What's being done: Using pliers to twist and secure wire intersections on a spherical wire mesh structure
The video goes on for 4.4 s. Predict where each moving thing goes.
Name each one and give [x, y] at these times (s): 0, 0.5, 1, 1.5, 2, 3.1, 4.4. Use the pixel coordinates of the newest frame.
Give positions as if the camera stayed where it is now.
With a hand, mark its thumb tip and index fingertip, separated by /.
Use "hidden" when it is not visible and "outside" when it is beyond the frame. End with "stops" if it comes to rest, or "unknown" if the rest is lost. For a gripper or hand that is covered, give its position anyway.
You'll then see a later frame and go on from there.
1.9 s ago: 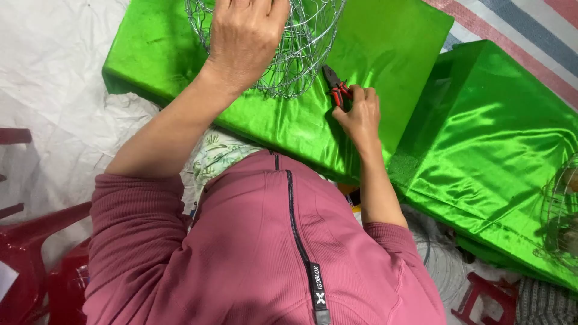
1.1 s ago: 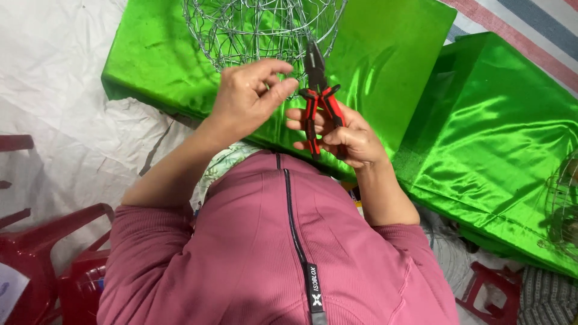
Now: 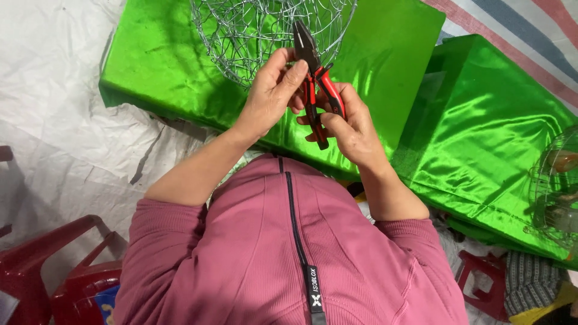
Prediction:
red and black handled pliers: [315, 79] [316, 79] [314, 76] [320, 69] [329, 54] [358, 23] [331, 36]
spherical silver wire mesh frame: [273, 23] [273, 23] [273, 23] [273, 23] [280, 31] [283, 28] [283, 27]
left hand: [305, 66]/[308, 63] [311, 88]/[304, 57] [312, 84]/[305, 53] [282, 60]/[275, 45] [276, 35]/outside [283, 38]/[284, 3] [256, 30]/[275, 6]
right hand: [324, 114]/[319, 94] [316, 123]/[317, 104] [313, 125]/[317, 104] [321, 116]/[320, 91] [343, 103]/[338, 42] [388, 60]/[356, 26] [337, 75]/[334, 28]

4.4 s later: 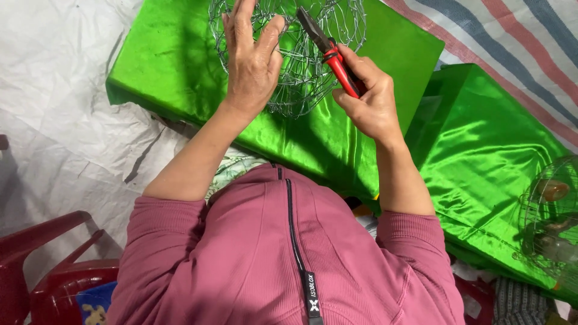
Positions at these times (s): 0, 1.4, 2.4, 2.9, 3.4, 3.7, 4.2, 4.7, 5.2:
red and black handled pliers: [333, 56] [320, 87] [316, 83] [330, 78] [340, 57] [344, 67] [333, 64] [344, 73] [356, 54]
spherical silver wire mesh frame: [288, 43] [290, 46] [284, 52] [286, 53] [289, 51] [291, 47] [289, 49] [295, 56] [296, 58]
left hand: [262, 45]/[283, 24] [292, 36]/[283, 36] [289, 35]/[283, 40] [292, 46]/[283, 42] [292, 50]/[286, 46] [295, 48]/[289, 35] [292, 45]/[284, 48] [303, 54]/[296, 37] [299, 58]/[294, 46]
right hand: [337, 93]/[337, 49] [324, 129]/[316, 88] [315, 120]/[323, 81] [333, 109]/[330, 77] [362, 78]/[355, 58] [352, 103]/[358, 79] [342, 97]/[352, 54] [349, 110]/[354, 63] [372, 89]/[367, 73]

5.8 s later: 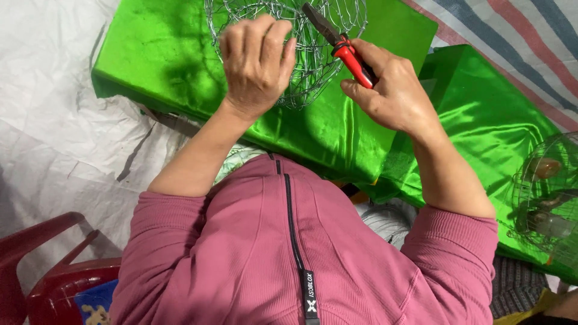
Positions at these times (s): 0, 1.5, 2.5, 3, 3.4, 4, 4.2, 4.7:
red and black handled pliers: [343, 49] [341, 41] [349, 47] [359, 73] [339, 84] [354, 57] [348, 65] [334, 65]
left hand: [289, 32]/[284, 24] [287, 23]/[286, 19] [291, 19]/[286, 27] [302, 19]/[280, 35] [295, 21]/[285, 31] [295, 19]/[284, 33] [295, 18]/[284, 31] [291, 22]/[281, 34]
right hand: [345, 86]/[346, 49] [353, 58]/[358, 17] [370, 82]/[359, 34] [364, 97]/[361, 60] [342, 113]/[324, 87] [366, 84]/[349, 73] [363, 85]/[338, 74] [356, 82]/[322, 70]

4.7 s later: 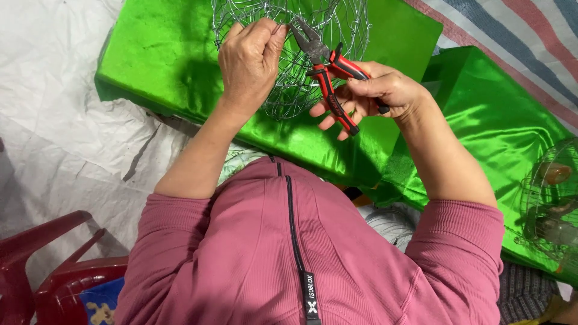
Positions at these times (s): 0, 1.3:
right hand: [350, 88]/[317, 76] [330, 96]/[313, 73]

